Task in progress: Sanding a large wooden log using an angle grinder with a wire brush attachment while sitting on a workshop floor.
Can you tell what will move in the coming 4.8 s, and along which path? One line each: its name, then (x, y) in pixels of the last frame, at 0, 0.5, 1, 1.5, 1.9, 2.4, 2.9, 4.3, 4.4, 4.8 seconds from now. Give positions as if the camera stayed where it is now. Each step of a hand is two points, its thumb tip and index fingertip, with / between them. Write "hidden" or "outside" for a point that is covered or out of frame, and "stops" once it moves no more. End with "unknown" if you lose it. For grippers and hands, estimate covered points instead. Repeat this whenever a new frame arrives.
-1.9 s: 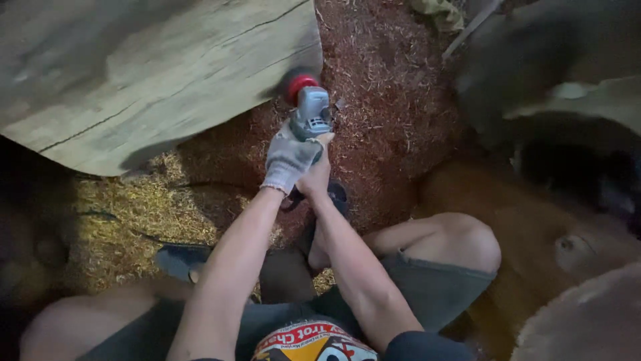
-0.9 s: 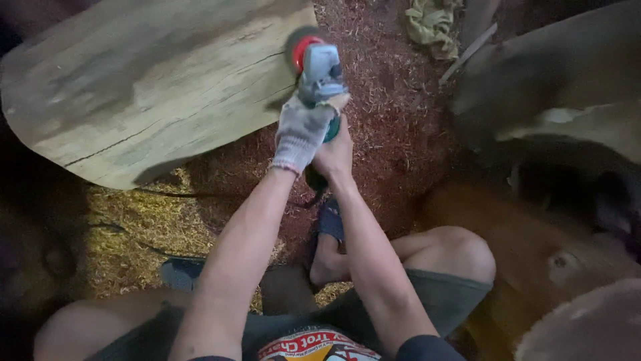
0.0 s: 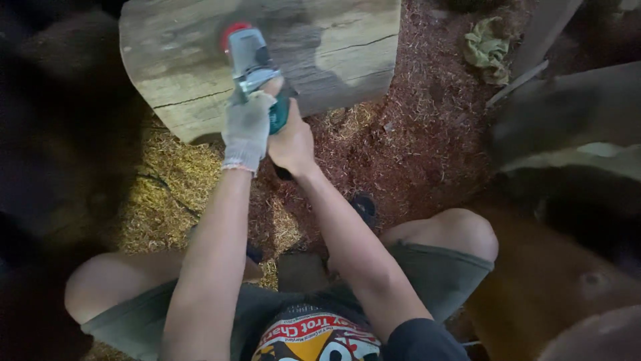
teal angle grinder with red wire brush: (260, 82) (353, 74) (188, 110) (157, 124) (237, 110) (168, 123) (167, 118) (208, 114) (210, 118) (233, 112)
left hand: (277, 84)/(269, 80) (373, 98)/(347, 81) (208, 118)/(205, 114) (164, 124)/(158, 114) (253, 126)/(238, 116) (177, 124)/(185, 121) (164, 117)/(172, 113) (222, 114)/(233, 123) (216, 119)/(221, 115) (239, 117)/(241, 110)
right hand: (252, 126)/(287, 97) (312, 114)/(327, 102) (184, 153)/(212, 119) (176, 165)/(203, 124) (223, 152)/(247, 125) (177, 168)/(205, 134) (188, 162)/(215, 120) (211, 161)/(243, 126) (215, 160)/(246, 120) (232, 161)/(266, 122)

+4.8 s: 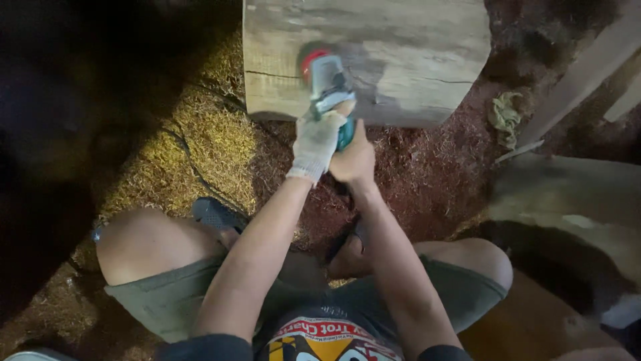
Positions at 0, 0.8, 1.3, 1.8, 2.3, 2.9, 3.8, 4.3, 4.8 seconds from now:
teal angle grinder with red wire brush: (334, 100) (348, 127) (342, 124) (350, 128) (346, 140) (319, 120) (320, 134) (297, 131) (291, 149)
left hand: (346, 107)/(339, 101) (365, 133)/(350, 121) (359, 130)/(350, 118) (364, 133)/(351, 120) (366, 142)/(341, 130) (338, 125)/(329, 115) (338, 137)/(328, 126) (310, 132)/(303, 129) (300, 150)/(294, 142)
right hand: (315, 144)/(352, 119) (328, 156)/(361, 131) (327, 153)/(355, 132) (330, 156)/(359, 132) (327, 166)/(362, 139) (302, 161)/(333, 132) (310, 160)/(336, 139) (285, 163)/(318, 131) (296, 171)/(315, 141)

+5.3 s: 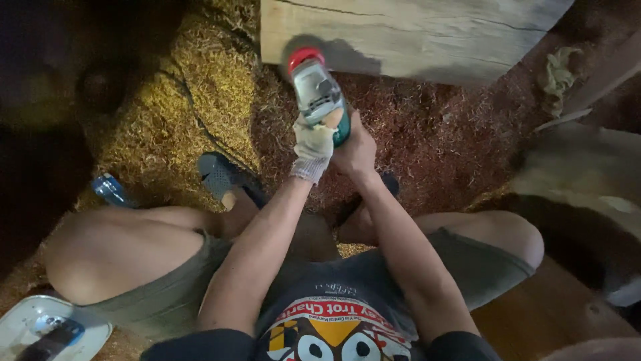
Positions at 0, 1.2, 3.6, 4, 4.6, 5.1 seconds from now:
teal angle grinder with red wire brush: (322, 107) (301, 77) (241, 72) (250, 75) (239, 79) (239, 74)
left hand: (340, 111)/(331, 97) (312, 92)/(287, 86) (232, 75)/(229, 78) (235, 75)/(229, 82) (226, 70)/(222, 66) (232, 70)/(222, 67)
right hand: (316, 136)/(346, 103) (301, 116)/(339, 73) (334, 13)/(346, 18) (353, 17)/(353, 17) (332, 45)/(332, 8) (315, 47)/(320, 16)

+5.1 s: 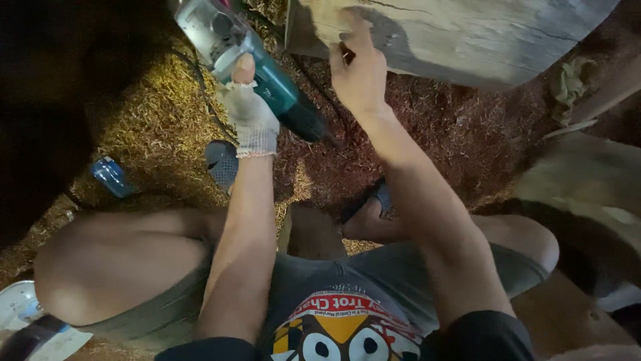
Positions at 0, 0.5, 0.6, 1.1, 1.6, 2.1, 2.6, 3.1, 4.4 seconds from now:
teal angle grinder with red wire brush: (252, 66) (256, 64) (257, 64) (246, 62) (246, 61) (224, 75) (319, 80) (345, 86) (343, 40)
left hand: (246, 61)/(235, 57) (249, 59)/(246, 52) (250, 59)/(246, 51) (236, 56)/(227, 56) (234, 55)/(230, 51) (218, 76)/(218, 73) (324, 80)/(312, 83) (353, 85)/(348, 82) (348, 31)/(346, 34)
right hand: (335, 42)/(344, 10) (315, 24)/outside (315, 25)/outside (335, 29)/outside (321, 45)/outside (304, 91)/(306, 52) (323, 145)/(345, 115) (345, 146)/(368, 120) (353, 115)/(375, 84)

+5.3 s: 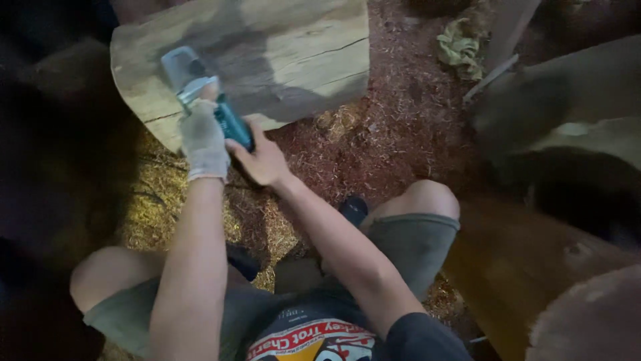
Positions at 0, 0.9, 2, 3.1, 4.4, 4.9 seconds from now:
teal angle grinder with red wire brush: (212, 103) (292, 84) (331, 58) (297, 60) (319, 70) (187, 108)
left hand: (212, 89)/(217, 101) (307, 79)/(301, 77) (324, 60)/(315, 73) (317, 57)/(307, 62) (330, 86)/(301, 72) (200, 109)/(192, 100)
right hand: (233, 144)/(250, 116) (300, 129)/(315, 106) (322, 100)/(342, 89) (295, 114)/(309, 95) (308, 124)/(317, 108) (209, 155)/(222, 127)

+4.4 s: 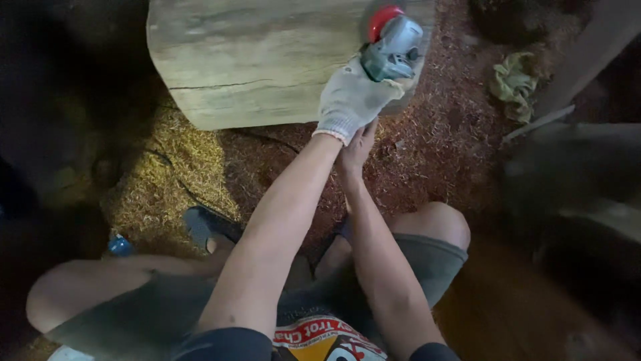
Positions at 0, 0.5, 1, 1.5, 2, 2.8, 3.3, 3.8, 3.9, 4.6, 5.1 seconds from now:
teal angle grinder with red wire brush: (386, 66) (241, 72) (183, 79) (258, 81) (186, 93) (181, 95) (277, 75) (380, 92) (344, 94) (345, 119) (219, 144)
left hand: (398, 88)/(369, 64) (256, 78)/(249, 66) (196, 79)/(193, 72) (270, 93)/(257, 77) (199, 96)/(190, 82) (186, 99)/(175, 94) (295, 78)/(288, 66) (404, 102)/(381, 92) (365, 100)/(346, 93) (354, 138)/(327, 116) (227, 146)/(227, 142)
right hand: (356, 119)/(367, 105) (249, 126)/(269, 101) (201, 134)/(223, 102) (251, 131)/(266, 106) (192, 139)/(216, 108) (187, 144)/(212, 109) (274, 128)/(298, 104) (355, 132)/(374, 119) (329, 136)/(351, 118) (326, 159)/(340, 142) (230, 180)/(248, 157)

